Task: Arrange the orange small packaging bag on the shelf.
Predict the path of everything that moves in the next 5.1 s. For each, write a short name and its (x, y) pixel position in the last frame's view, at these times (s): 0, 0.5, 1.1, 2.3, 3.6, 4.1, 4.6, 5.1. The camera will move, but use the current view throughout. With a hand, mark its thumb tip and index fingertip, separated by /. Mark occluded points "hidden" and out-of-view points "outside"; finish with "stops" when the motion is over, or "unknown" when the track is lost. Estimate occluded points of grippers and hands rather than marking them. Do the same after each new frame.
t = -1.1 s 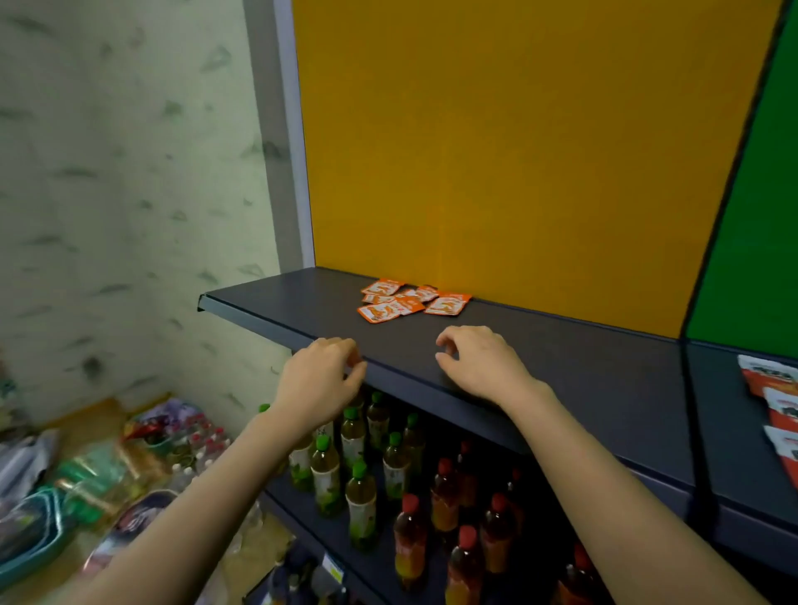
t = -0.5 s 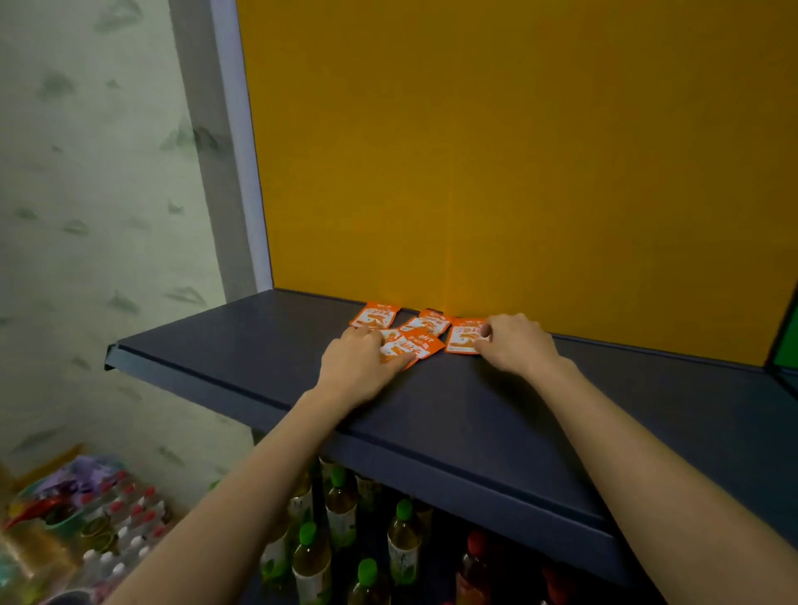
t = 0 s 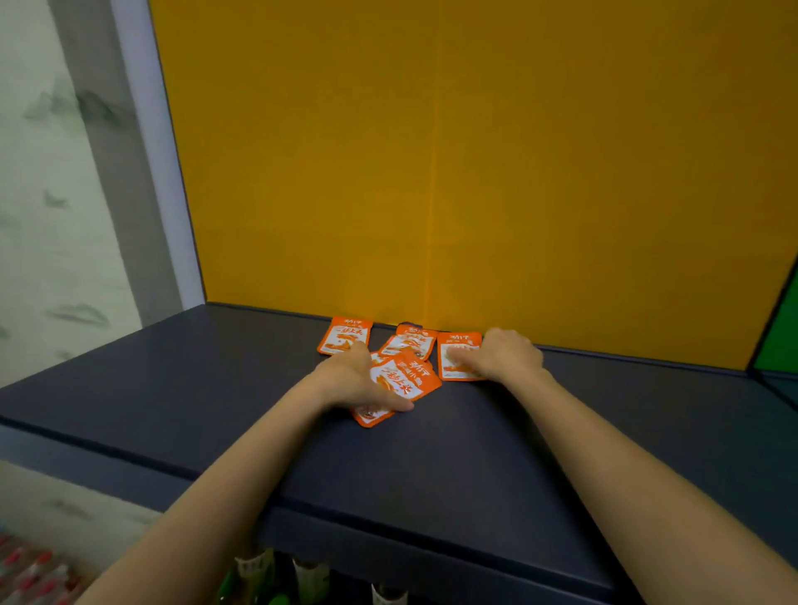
small bunch of orange snack packets: (459, 355) (471, 347) (426, 331) (424, 336) (658, 376) outside outside outside
stack of orange snack packets: (394, 383) (381, 364) (380, 370) (317, 327) (521, 344) outside outside outside
left hand: (411, 400)/(368, 358) (384, 379)/(366, 340) (389, 381)/(378, 347) (324, 337)/(320, 332) (532, 352)/(530, 349) outside outside outside
right hand: (447, 349)/(487, 342) (462, 353)/(474, 348) (416, 331)/(437, 329) (420, 341)/(432, 339) (646, 378)/(652, 364) outside outside outside

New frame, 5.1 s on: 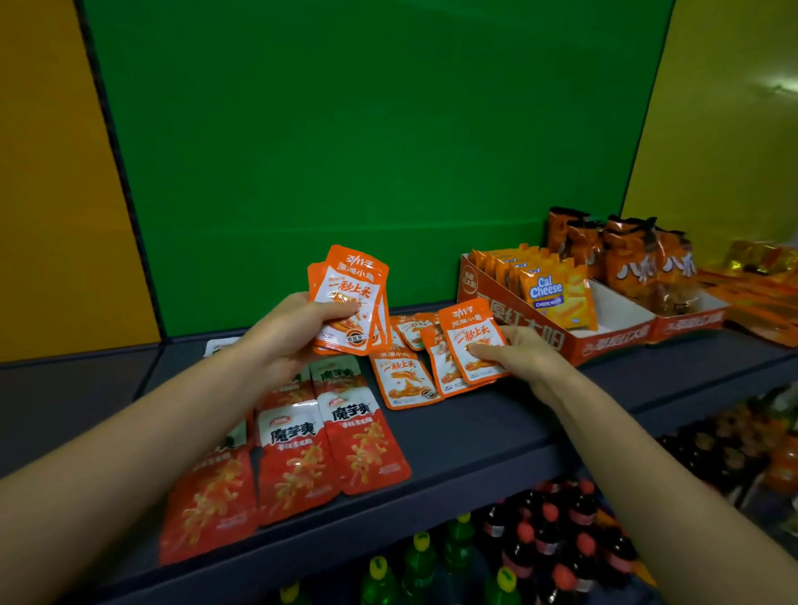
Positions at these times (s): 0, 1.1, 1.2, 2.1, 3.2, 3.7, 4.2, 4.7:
small bunch of orange snack packets: (466, 346) (505, 356) (520, 357) (591, 355) stops
stack of orange snack packets: (349, 301) (411, 351) (419, 354) (384, 381) (463, 393) (489, 387) (496, 404) (497, 402)
single orange snack packet: hidden hidden hidden (450, 355) (469, 404) (547, 375) (539, 388) (531, 386)
left hand: (362, 308)/(363, 308) (431, 351)/(422, 351) (440, 355)/(431, 355) (373, 353)/(386, 361) (468, 364)/(437, 362) (479, 369)/(483, 385) (488, 367)/(462, 386) (487, 373)/(459, 389)
right hand: (467, 349)/(465, 341) (504, 339)/(510, 333) (507, 334)/(507, 326) (456, 336)/(454, 347) (482, 368)/(506, 395) (553, 354)/(557, 376) (538, 368)/(559, 386) (533, 364)/(553, 380)

